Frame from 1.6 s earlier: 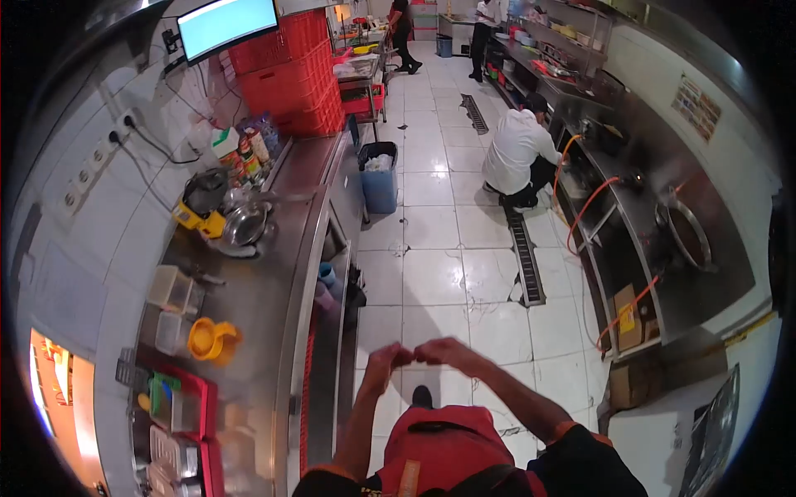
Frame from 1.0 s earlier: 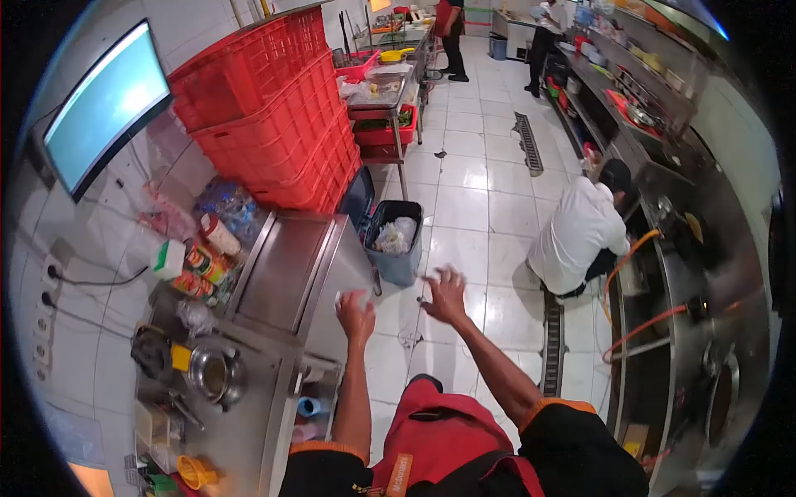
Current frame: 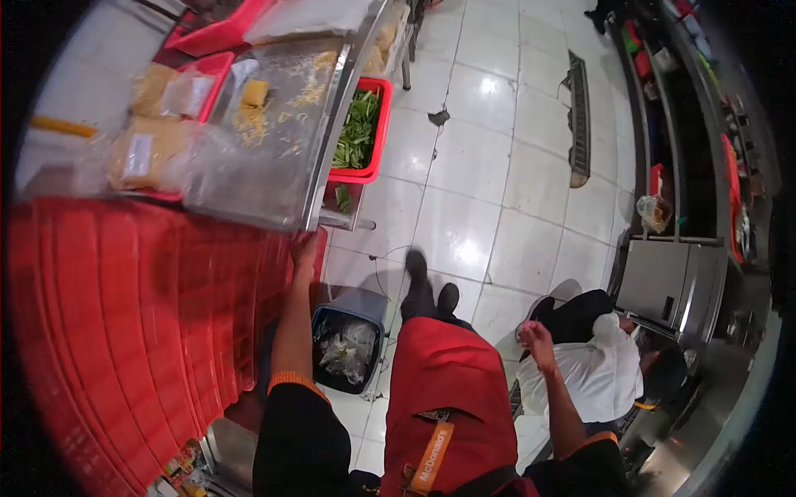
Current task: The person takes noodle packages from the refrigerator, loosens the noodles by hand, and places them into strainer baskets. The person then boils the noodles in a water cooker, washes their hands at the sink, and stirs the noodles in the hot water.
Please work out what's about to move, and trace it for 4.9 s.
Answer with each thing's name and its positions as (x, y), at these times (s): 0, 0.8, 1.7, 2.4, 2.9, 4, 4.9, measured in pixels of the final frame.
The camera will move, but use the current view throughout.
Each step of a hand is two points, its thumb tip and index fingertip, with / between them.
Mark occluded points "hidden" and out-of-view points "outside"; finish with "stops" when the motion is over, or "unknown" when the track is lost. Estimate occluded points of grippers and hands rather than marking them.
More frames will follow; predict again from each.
green vegetable leaf: (343, 199) hidden hidden (435, 211) hidden (399, 225) hidden
left hand: (315, 236)/(313, 232) (315, 254)/(316, 249) (358, 199)/(347, 199) (431, 211)/(436, 212) (463, 199)/(455, 196) (384, 210)/(394, 211) (421, 143)/(429, 148)
right hand: (529, 328)/(525, 328) (530, 262)/(526, 269) (511, 268)/(510, 273) (441, 193)/(427, 176) (496, 192)/(474, 176) (495, 178)/(495, 178) (518, 125)/(519, 147)

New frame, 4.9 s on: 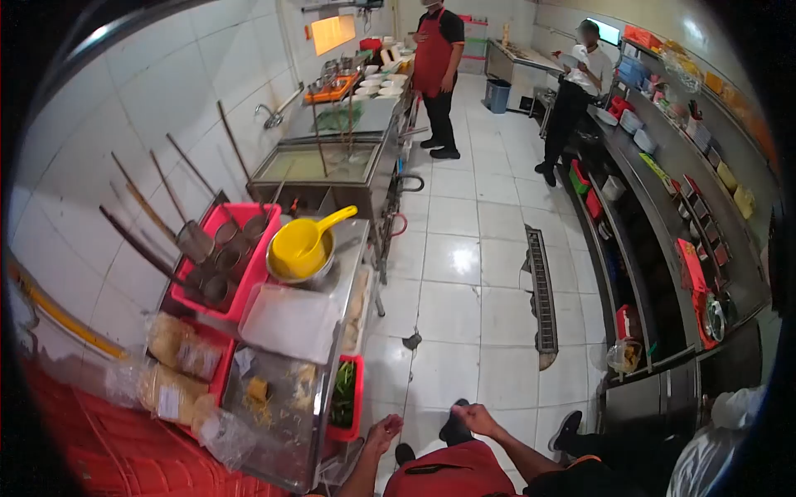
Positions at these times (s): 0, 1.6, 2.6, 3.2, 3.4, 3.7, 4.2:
left hand: (388, 416)/(395, 416) (441, 251)/(445, 256) (419, 157)/(423, 163) (454, 176)/(459, 183) (439, 168)/(443, 177) (427, 136)/(425, 145) (425, 138)/(425, 144)
right hand: (455, 409)/(459, 419) (496, 188)/(494, 194) (478, 143)/(475, 147) (457, 123)/(457, 128) (474, 148)/(474, 151) (462, 108)/(461, 114) (445, 76)/(439, 82)

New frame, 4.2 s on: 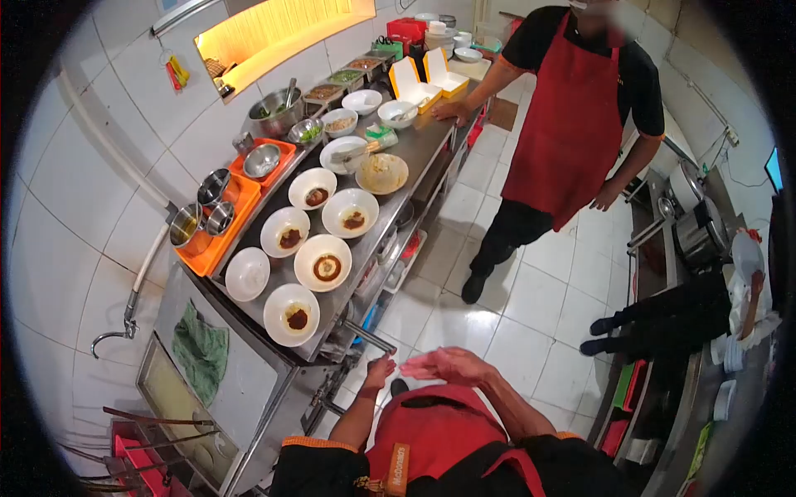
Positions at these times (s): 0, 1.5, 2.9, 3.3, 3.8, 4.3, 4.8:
left hand: (389, 354)/(390, 354) (392, 390)/(391, 389) (493, 335)/(502, 334) (381, 313)/(415, 297) (373, 333)/(402, 314) (371, 369)/(385, 368) (282, 299)/(276, 300)
right hand: (438, 348)/(410, 362) (544, 363)/(446, 397) (481, 348)/(461, 362) (560, 329)/(499, 314) (424, 321)/(402, 303) (398, 389)/(393, 392) (397, 374)/(392, 377)

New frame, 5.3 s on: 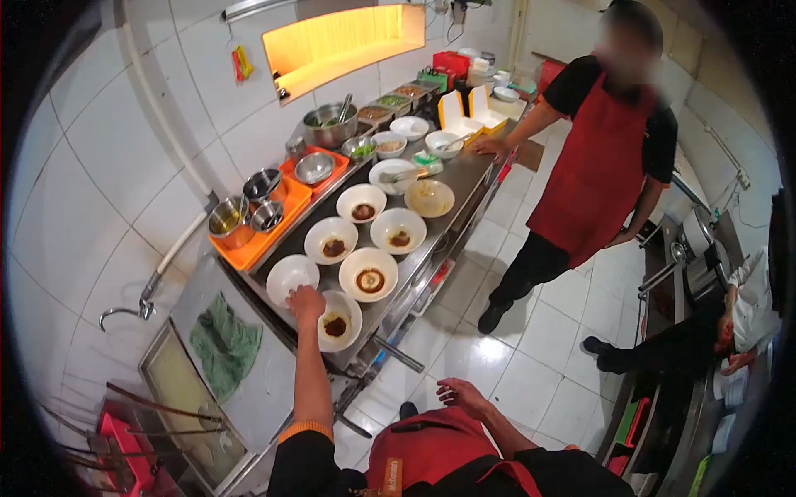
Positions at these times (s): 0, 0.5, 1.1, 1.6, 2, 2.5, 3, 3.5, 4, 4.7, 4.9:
metal chopsticks: hidden hidden hidden hidden hidden hidden hidden hidden outside (202, 469) (202, 462)
left hand: (317, 294)/(310, 293) (402, 344)/(403, 342) (393, 444)/(400, 442) outside outside (139, 488)/(131, 487) (121, 465)/(117, 461) unknown
right hand: (448, 380)/(440, 385) (443, 387)/(440, 395) (431, 407)/(428, 411) (317, 492)/(309, 490) outside (231, 493)/(233, 491) outside outside outside (193, 460)/(193, 459) (198, 453)/(197, 450)

